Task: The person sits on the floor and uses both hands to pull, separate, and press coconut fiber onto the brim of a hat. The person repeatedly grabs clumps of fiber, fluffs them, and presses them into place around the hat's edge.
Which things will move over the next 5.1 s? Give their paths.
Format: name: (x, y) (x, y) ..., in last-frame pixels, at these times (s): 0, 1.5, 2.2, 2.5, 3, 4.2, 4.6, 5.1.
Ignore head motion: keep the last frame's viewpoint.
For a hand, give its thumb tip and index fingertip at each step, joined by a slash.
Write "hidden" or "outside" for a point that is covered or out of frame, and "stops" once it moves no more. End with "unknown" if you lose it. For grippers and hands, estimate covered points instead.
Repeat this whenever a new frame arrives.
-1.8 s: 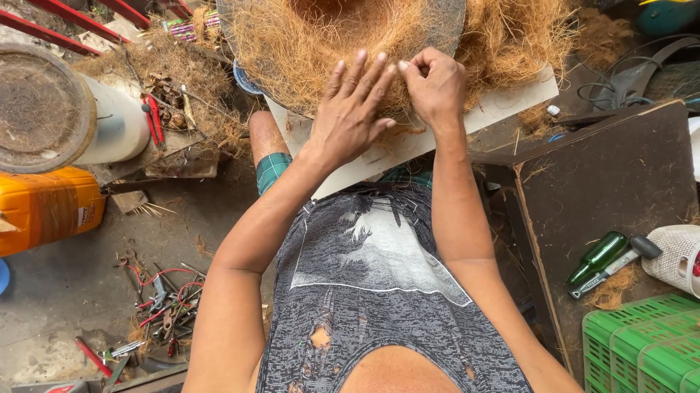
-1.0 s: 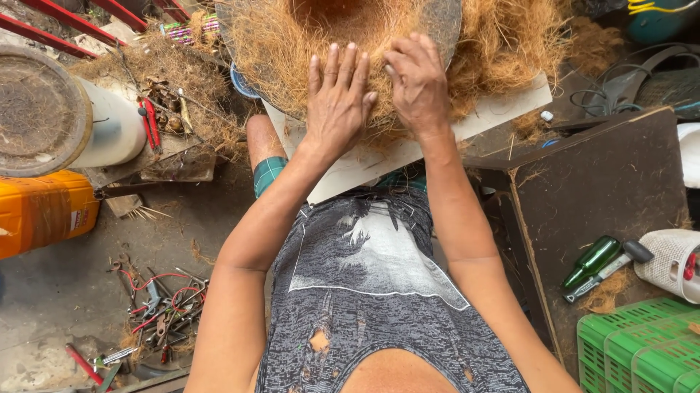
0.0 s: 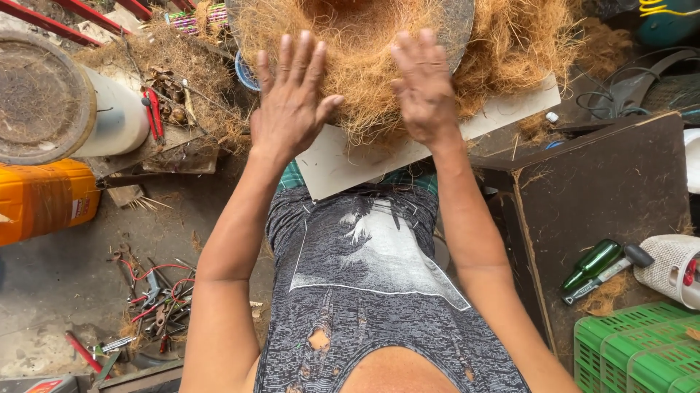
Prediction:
left hand: (342, 96)/(321, 44) (295, 79)/(297, 85) (134, 96)/(133, 85) (211, 96)/(193, 94) (390, 142)/(391, 131) (336, 115)/(331, 100) (329, 99)/(314, 88) (328, 98)/(320, 95)
right hand: (395, 75)/(392, 43) (339, 102)/(332, 82) (343, 104)/(333, 84) (359, 96)/(355, 86) (391, 154)/(390, 144) unknown

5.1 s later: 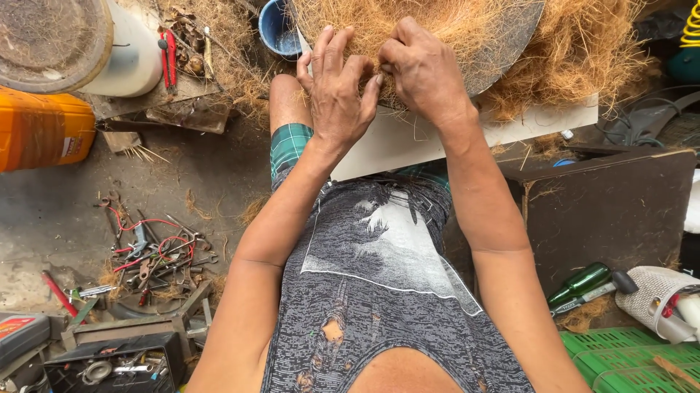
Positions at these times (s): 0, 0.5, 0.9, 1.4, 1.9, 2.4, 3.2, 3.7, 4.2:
clump of brown coconut fiber: hidden hidden hidden hidden hidden hidden hidden (564, 57) (603, 80)
left hand: (377, 75)/(368, 71) (379, 70)/(371, 59) (378, 68)/(377, 67) (351, 57)/(353, 55) (326, 51)/(326, 47) (157, 19)/(153, 20) (474, 137)/(513, 119) (473, 117)/(515, 104) (508, 86)/(558, 56)
right hand: (382, 57)/(391, 61) (398, 46)/(396, 55) (390, 55)/(388, 56) (382, 67)/(385, 52) (382, 62)/(386, 66) (394, 62)/(397, 58) (563, 154)/(571, 139) (566, 47)/(591, 33) (623, 84)/(617, 90)

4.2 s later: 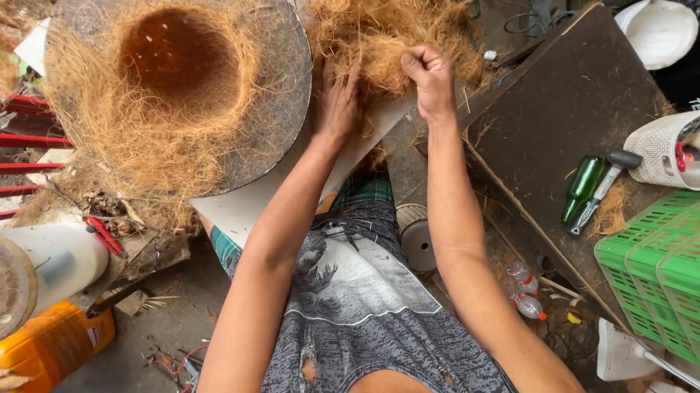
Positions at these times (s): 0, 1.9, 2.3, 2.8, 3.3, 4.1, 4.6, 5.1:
clump of brown coconut fiber: (385, 61) (329, 67) (193, 135) (171, 144) (171, 129) (185, 124) (186, 132) (204, 145)
left hand: (344, 97)/(354, 56) (337, 146)/(330, 129) (176, 151)/(177, 154) (145, 153)/(153, 155) (156, 153)/(135, 124) (188, 153)/(144, 129) (187, 177)/(118, 143) (191, 167)/(155, 150)
right hand: (401, 54)/(402, 60) (326, 17)/outside (200, 110)/(216, 109) (174, 142)/(174, 130) (191, 113)/(200, 109) (208, 109)/(221, 106) (221, 110)/(223, 85) (240, 121)/(243, 113)

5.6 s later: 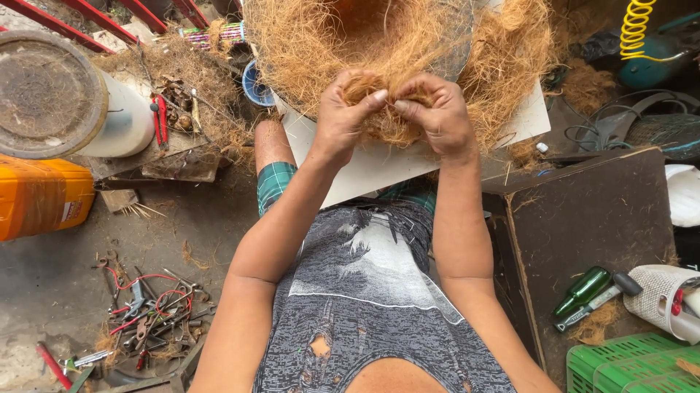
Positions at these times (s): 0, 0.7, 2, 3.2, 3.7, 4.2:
clump of brown coconut fiber: (394, 96) (391, 105) (391, 84) (386, 72) (379, 81) (374, 93)
left hand: (385, 94)/(376, 80) (377, 98)/(376, 97) (366, 86)/(356, 62) (383, 93)/(341, 32) (356, 94)/(319, 40) (364, 138)/(368, 109)
right hand: (396, 104)/(395, 98) (397, 99)/(397, 93) (417, 68)/(427, 62) (401, 89)/(410, 76) (416, 92)/(433, 83) (407, 103)/(421, 105)

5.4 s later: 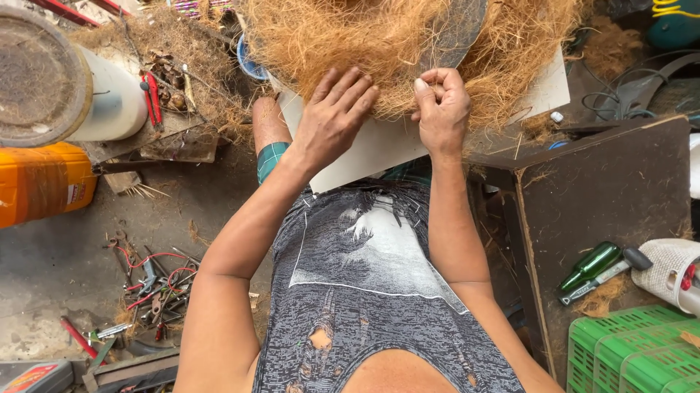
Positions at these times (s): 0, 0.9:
clump of brown coconut fiber: (374, 70) (339, 65)
left hand: (367, 107)/(377, 86) (313, 80)/(301, 80)
right hand: (421, 81)/(423, 79) (342, 84)/(342, 42)

